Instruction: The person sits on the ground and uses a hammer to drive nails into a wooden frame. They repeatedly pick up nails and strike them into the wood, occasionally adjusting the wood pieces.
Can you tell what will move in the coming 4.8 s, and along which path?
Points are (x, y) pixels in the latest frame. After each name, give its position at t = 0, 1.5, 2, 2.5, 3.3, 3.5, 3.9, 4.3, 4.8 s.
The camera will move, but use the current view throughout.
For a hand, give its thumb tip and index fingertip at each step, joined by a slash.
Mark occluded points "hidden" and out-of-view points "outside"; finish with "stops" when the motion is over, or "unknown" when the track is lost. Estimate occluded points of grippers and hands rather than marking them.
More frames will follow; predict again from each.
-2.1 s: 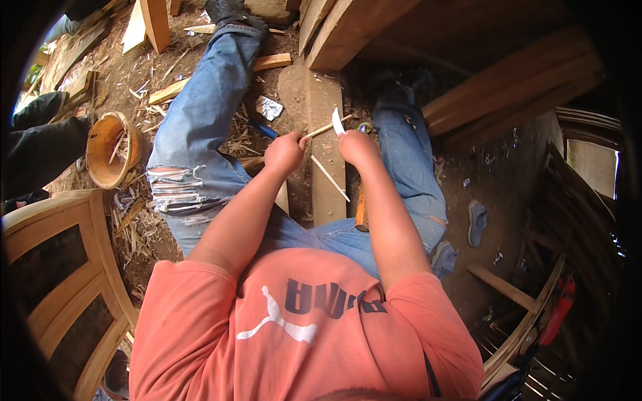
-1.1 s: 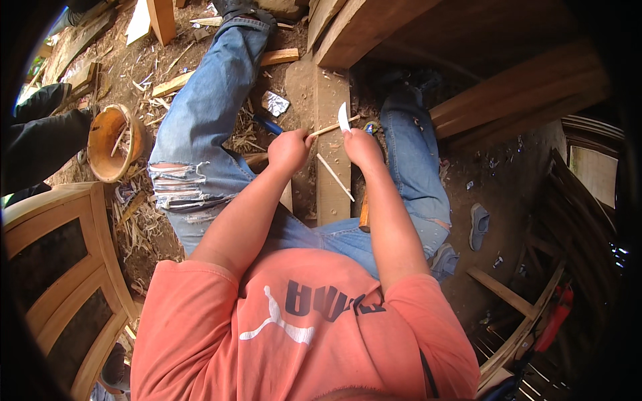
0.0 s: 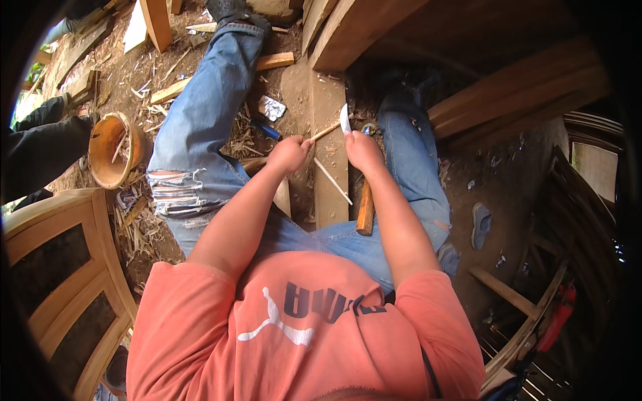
curved-blade knife: (346, 122) (345, 122) (341, 124) (360, 131) (367, 141) (366, 137) (377, 123) (373, 130) (361, 128)
thin tan wooden stick: (328, 130) (329, 129) (329, 131) (328, 134) (248, 127) (252, 165) (259, 181) (257, 181) (246, 201)
left hand: (313, 141)/(303, 147) (310, 140)/(303, 143) (311, 141)/(304, 145) (311, 144)/(307, 144) (232, 157)/(225, 156) (231, 186)/(225, 182) (238, 197)/(231, 195) (241, 201)/(238, 198) (229, 222)/(229, 216)
right hand: (348, 132)/(351, 142) (346, 130)/(349, 139) (346, 133)/(348, 142) (350, 144)/(358, 147) (354, 150)/(357, 153) (350, 151)/(352, 154) (361, 138)/(364, 135) (362, 148)/(363, 147) (359, 152)/(356, 142)

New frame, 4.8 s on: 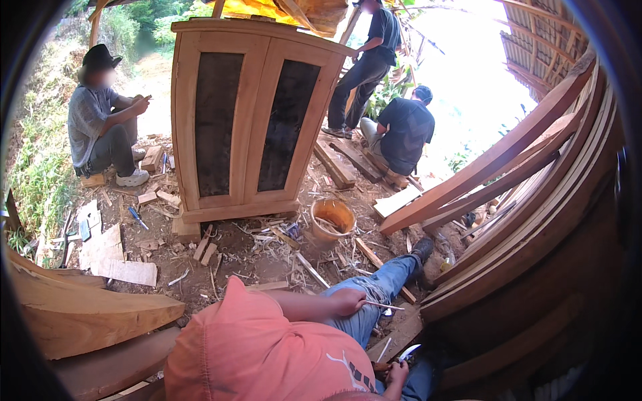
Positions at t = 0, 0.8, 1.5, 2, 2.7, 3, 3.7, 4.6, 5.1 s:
curved-blade knife: (407, 354) (393, 352) (393, 354) (392, 354) (391, 354) (391, 354) (392, 351) (395, 351) (390, 345)
thin tan wooden stick: (382, 305) (383, 306) (383, 306) (383, 306) (383, 305) (382, 306) (351, 142) (371, 292) (370, 291)
left hand: (367, 302)/(362, 303) (367, 304)/(363, 302) (367, 305)/(363, 303) (366, 305)/(363, 302) (365, 303)/(363, 302) (365, 303)/(362, 301) (337, 169)/(338, 175) (355, 295)/(351, 293) (354, 293)/(349, 292)
right hand: (393, 364)/(396, 360) (385, 365)/(392, 361) (385, 365)/(390, 362) (383, 365)/(389, 362) (383, 365)/(388, 362) (382, 364)/(387, 362) (384, 362)/(388, 359) (387, 361)/(391, 357) (381, 356)/(385, 352)

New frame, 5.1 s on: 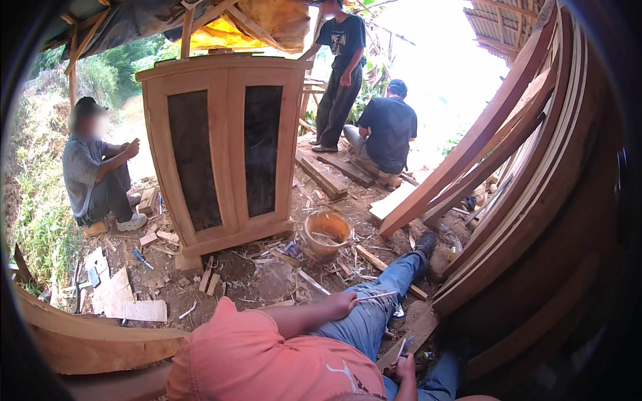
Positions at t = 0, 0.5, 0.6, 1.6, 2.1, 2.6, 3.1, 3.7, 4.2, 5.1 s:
curved-blade knife: (407, 346) (418, 349) (417, 350) (434, 341) (442, 355) (456, 345) (438, 341) (435, 340) (427, 338) (411, 336)
thin tan wooden stick: (374, 296) (374, 296) (375, 296) (402, 337) (410, 351) (418, 351) (424, 334) (420, 332) stops
left hand: (358, 301)/(354, 300) (357, 301)/(353, 300) (358, 301)/(355, 299) (384, 333)/(382, 329) (397, 343)/(393, 340) (409, 352)/(408, 349) (429, 329)/(430, 326) (426, 313)/(426, 311) (414, 323)/(412, 319) (416, 328)/(415, 324)
right hand: (399, 358)/(403, 354) (405, 362)/(409, 358) (406, 362)/(410, 359) (420, 346)/(419, 349) (423, 356)/(427, 360) (427, 350)/(437, 353) (411, 346)/(418, 349) (417, 350)/(424, 351) (416, 350)/(415, 349) (408, 345)/(412, 336)

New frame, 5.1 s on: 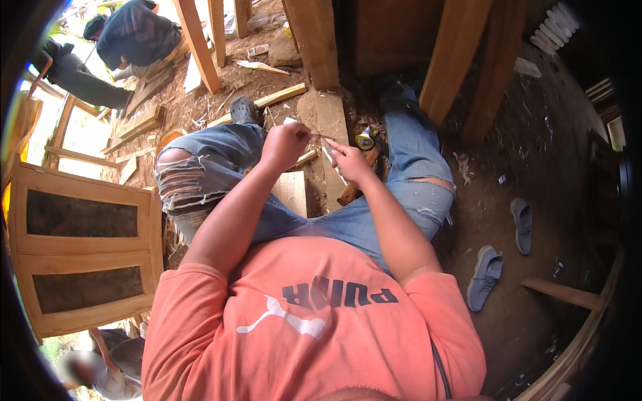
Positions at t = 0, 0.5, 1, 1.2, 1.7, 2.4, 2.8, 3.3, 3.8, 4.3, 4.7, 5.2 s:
curved-blade knife: (325, 141) (322, 140) (319, 137) (313, 134) (322, 136) (326, 138) (319, 135) (320, 135) (329, 138) (326, 136) stops

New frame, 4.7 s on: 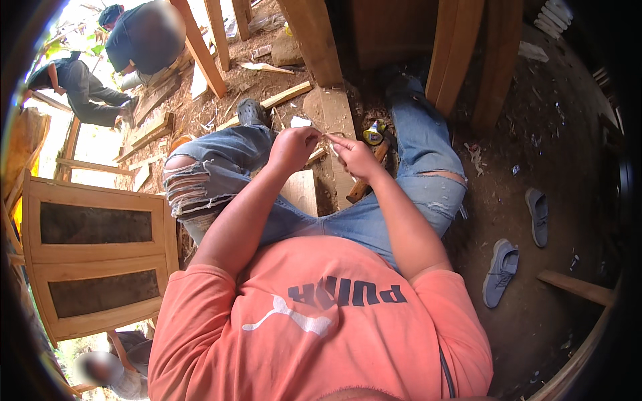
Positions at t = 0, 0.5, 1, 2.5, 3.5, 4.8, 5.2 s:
curved-blade knife: (325, 135) (329, 137) (335, 141) (377, 131) (373, 138) hidden hidden
thin tan wooden stick: (330, 133) (330, 134) (329, 138) (325, 117) (326, 119) (289, 118) (291, 124)
thin pale whittled stick: (343, 163) (343, 163) (343, 163) (343, 163) (343, 163) (318, 173) (319, 188)
left hand: (317, 140)/(317, 136) (319, 141)/(318, 136) (318, 144)/(319, 140) (318, 126)/(319, 124) (318, 124)/(319, 122) (271, 111)/(270, 102) (278, 116)/(277, 108)
right hand: (335, 149)/(327, 140) (338, 149)/(333, 140) (339, 151)/(334, 146) (367, 142)/(368, 143) (367, 148)/(368, 151) (334, 168)/(335, 159) (333, 182)/(332, 171)

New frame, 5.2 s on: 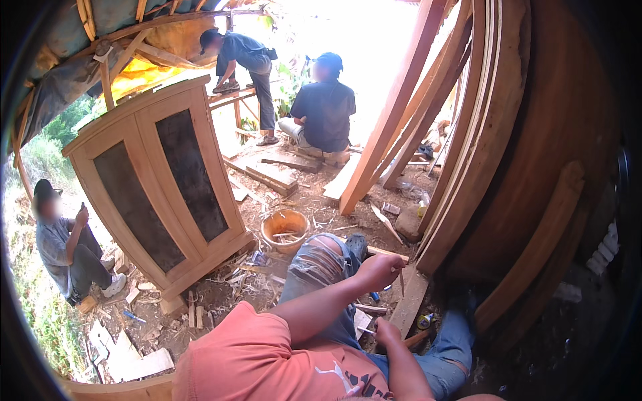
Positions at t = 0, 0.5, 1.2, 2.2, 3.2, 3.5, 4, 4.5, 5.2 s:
curved-blade knife: hidden hidden (422, 310) (422, 317) (420, 310) (404, 318) (402, 309) (400, 309) (401, 304)
thin tan wooden stick: (402, 282) (406, 283) (409, 303) (415, 296) (412, 306) (404, 311) (405, 304) stops
left hand: (400, 272)/(402, 267) (398, 274)/(402, 269) (403, 294)/(405, 293) (408, 293)/(409, 292) (415, 298)/(410, 299) (412, 299)/(405, 303) (406, 292)/(399, 298) stops
right hand: (373, 334)/(379, 326) (399, 329)/(409, 327) (417, 320)/(412, 321) (417, 329)/(413, 329) (418, 321)/(409, 327) (408, 320)/(401, 326) (400, 310)/(390, 320) stops

